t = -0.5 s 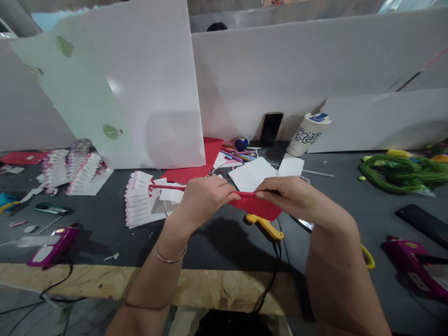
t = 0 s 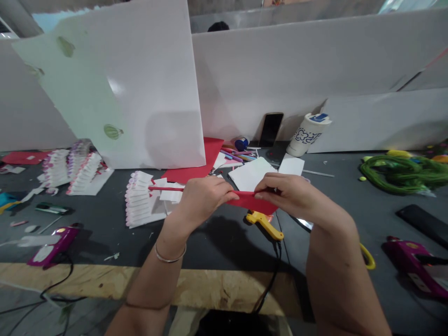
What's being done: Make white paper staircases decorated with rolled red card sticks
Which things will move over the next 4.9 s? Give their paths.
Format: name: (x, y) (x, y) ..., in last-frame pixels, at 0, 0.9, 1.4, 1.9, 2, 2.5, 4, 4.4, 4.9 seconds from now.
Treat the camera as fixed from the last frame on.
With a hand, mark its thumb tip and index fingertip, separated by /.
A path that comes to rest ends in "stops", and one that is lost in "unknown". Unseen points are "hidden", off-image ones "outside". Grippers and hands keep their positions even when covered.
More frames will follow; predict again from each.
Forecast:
rolled red card stick: (240, 195) (238, 193) (237, 193) (235, 192) (234, 190) (239, 191) (227, 167) (225, 177) (222, 187)
left hand: (238, 195)/(228, 194) (236, 194)/(228, 192) (233, 193)/(225, 193) (233, 192)/(227, 192) (230, 191)/(225, 192) (235, 193)/(234, 189) (242, 182)/(238, 181) (239, 186)/(235, 185) (241, 193)/(238, 197)
right hand: (260, 192)/(259, 198) (258, 191)/(260, 201) (260, 192)/(255, 196) (260, 189)/(255, 194) (262, 189)/(253, 189) (257, 189)/(255, 197) (259, 181)/(263, 186) (249, 191)/(251, 197) (249, 202)/(248, 207)

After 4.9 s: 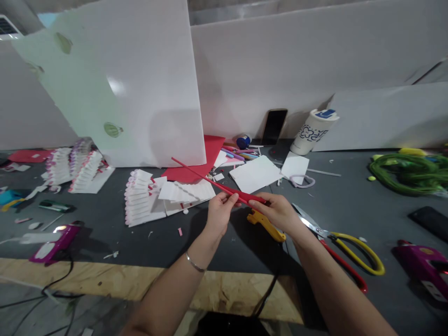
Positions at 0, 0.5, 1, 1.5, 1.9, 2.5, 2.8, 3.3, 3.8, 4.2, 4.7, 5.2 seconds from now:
rolled red card stick: (221, 187) (218, 187) (204, 183) (214, 186) (224, 187) (220, 185) (224, 186) (228, 186) (227, 185) (222, 183) (216, 181) (207, 177)
yellow hot glue gun: (262, 220) (262, 220) (260, 211) (305, 200) (284, 211) (292, 208) (279, 212) (275, 215) stops
left hand: (241, 193)/(238, 197) (236, 192)/(233, 195) (225, 185)/(223, 190) (233, 191)/(231, 194) (244, 197)/(241, 201) (239, 193)/(236, 196) (246, 198)/(242, 203) (250, 202)/(247, 204) (251, 202)/(247, 204) (245, 199)/(243, 202) (238, 193)/(235, 197) (229, 188)/(226, 191)
right hand: (249, 202)/(248, 207) (272, 192)/(268, 197) (266, 224)/(264, 215) (293, 210)/(285, 204) (274, 219)/(267, 221) (281, 217)/(275, 220) (266, 222)/(262, 226) (262, 226)/(261, 228) (262, 226)/(261, 228) (262, 226)/(265, 230) stops

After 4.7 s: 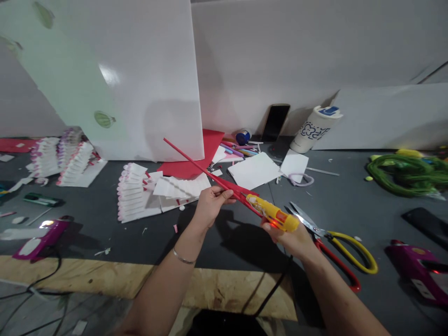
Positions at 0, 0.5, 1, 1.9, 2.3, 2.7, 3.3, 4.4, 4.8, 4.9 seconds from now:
rolled red card stick: (214, 177) (205, 173) (202, 174) (222, 182) (232, 186) (234, 188) (237, 191) (229, 188) (234, 185) (235, 184)
yellow hot glue gun: (274, 214) (274, 213) (266, 205) (263, 203) stops
left hand: (236, 190)/(233, 194) (228, 185)/(224, 187) (223, 182)/(219, 184) (245, 194)/(242, 194) (254, 202)/(251, 202) (253, 202)/(250, 200) (254, 201)/(247, 204) (250, 197)/(240, 200) (254, 202)/(247, 201) (255, 204)/(251, 200)
right hand: (259, 225)/(265, 230) (260, 222)/(265, 228) (257, 216)/(270, 214) (258, 213)/(259, 214) (267, 209)/(264, 210) (267, 213)/(264, 218) (265, 214)/(263, 220) (254, 219)/(252, 217) (257, 216)/(256, 215) (257, 216)/(257, 214)

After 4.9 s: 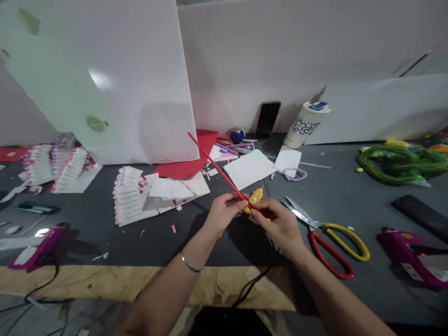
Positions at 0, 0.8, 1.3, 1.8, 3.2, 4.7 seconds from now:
rolled red card stick: (230, 182) (219, 179) (200, 173) (194, 174) (207, 177) (202, 175)
yellow hot glue gun: (255, 198) (255, 198) (255, 203) (280, 191) (266, 212) (265, 212)
left hand: (250, 201)/(246, 197) (237, 193)/(237, 192) (225, 186)/(224, 185) (221, 184)/(221, 183) (233, 190)/(232, 188) (231, 189)/(230, 187)
right hand: (252, 212)/(252, 210) (274, 199)/(270, 200) (257, 213)/(259, 204) (278, 204)/(280, 192) (255, 222)/(254, 223) (253, 224)/(258, 227)

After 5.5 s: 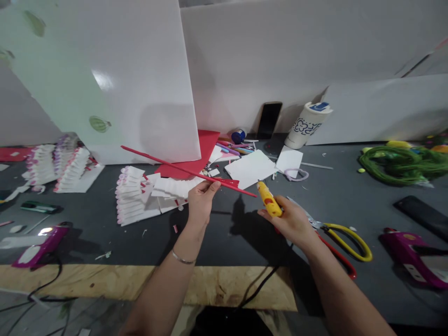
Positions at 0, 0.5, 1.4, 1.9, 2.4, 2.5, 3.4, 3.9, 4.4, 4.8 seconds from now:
rolled red card stick: (193, 174) (203, 175) (220, 180) (224, 182) (224, 179) (224, 178) (218, 179) (223, 172) (224, 178) (223, 176)
left hand: (220, 181)/(218, 181) (229, 187)/(228, 186) (244, 196)/(243, 195) (243, 194)/(238, 198) (243, 193)/(238, 199) (243, 193)/(237, 198) (242, 195)/(237, 198) (256, 204)/(254, 200) (256, 205)/(255, 201) (252, 202)/(248, 198)
right hand: (258, 211)/(269, 212) (271, 209)/(269, 197) (263, 208)/(262, 210) (258, 212)/(256, 214) (257, 216)/(251, 217) (256, 216)/(250, 218) (252, 213)/(251, 211) (258, 211)/(258, 212) stops

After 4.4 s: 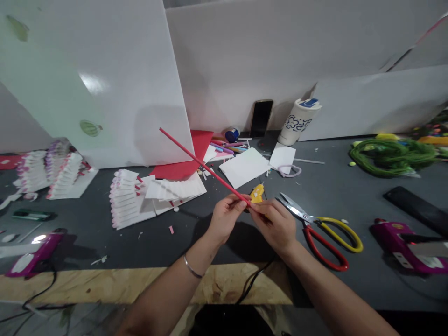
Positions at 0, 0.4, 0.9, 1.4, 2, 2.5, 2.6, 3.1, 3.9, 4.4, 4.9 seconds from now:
rolled red card stick: (217, 177) (216, 176) (212, 176) (206, 181) (206, 181) (212, 180) (213, 180) (221, 170) (221, 168) (229, 165) (235, 168)
left hand: (249, 203)/(248, 200) (245, 200)/(242, 196) (236, 194)/(231, 192) (232, 191)/(229, 192) (238, 195)/(236, 195) (239, 197)/(237, 196) (239, 196)/(237, 195) (251, 207)/(249, 200) (247, 203)/(239, 208) (246, 201)/(247, 206) (243, 199)/(245, 205)
right hand: (252, 209)/(250, 213) (253, 209)/(251, 212) (252, 210)/(249, 210) (256, 209)/(249, 210) (260, 205)/(252, 201) (250, 212)/(246, 211) (250, 213)/(246, 211) (252, 207)/(252, 209) (241, 216)/(246, 218) (243, 212)/(244, 217) (240, 215)/(239, 219)

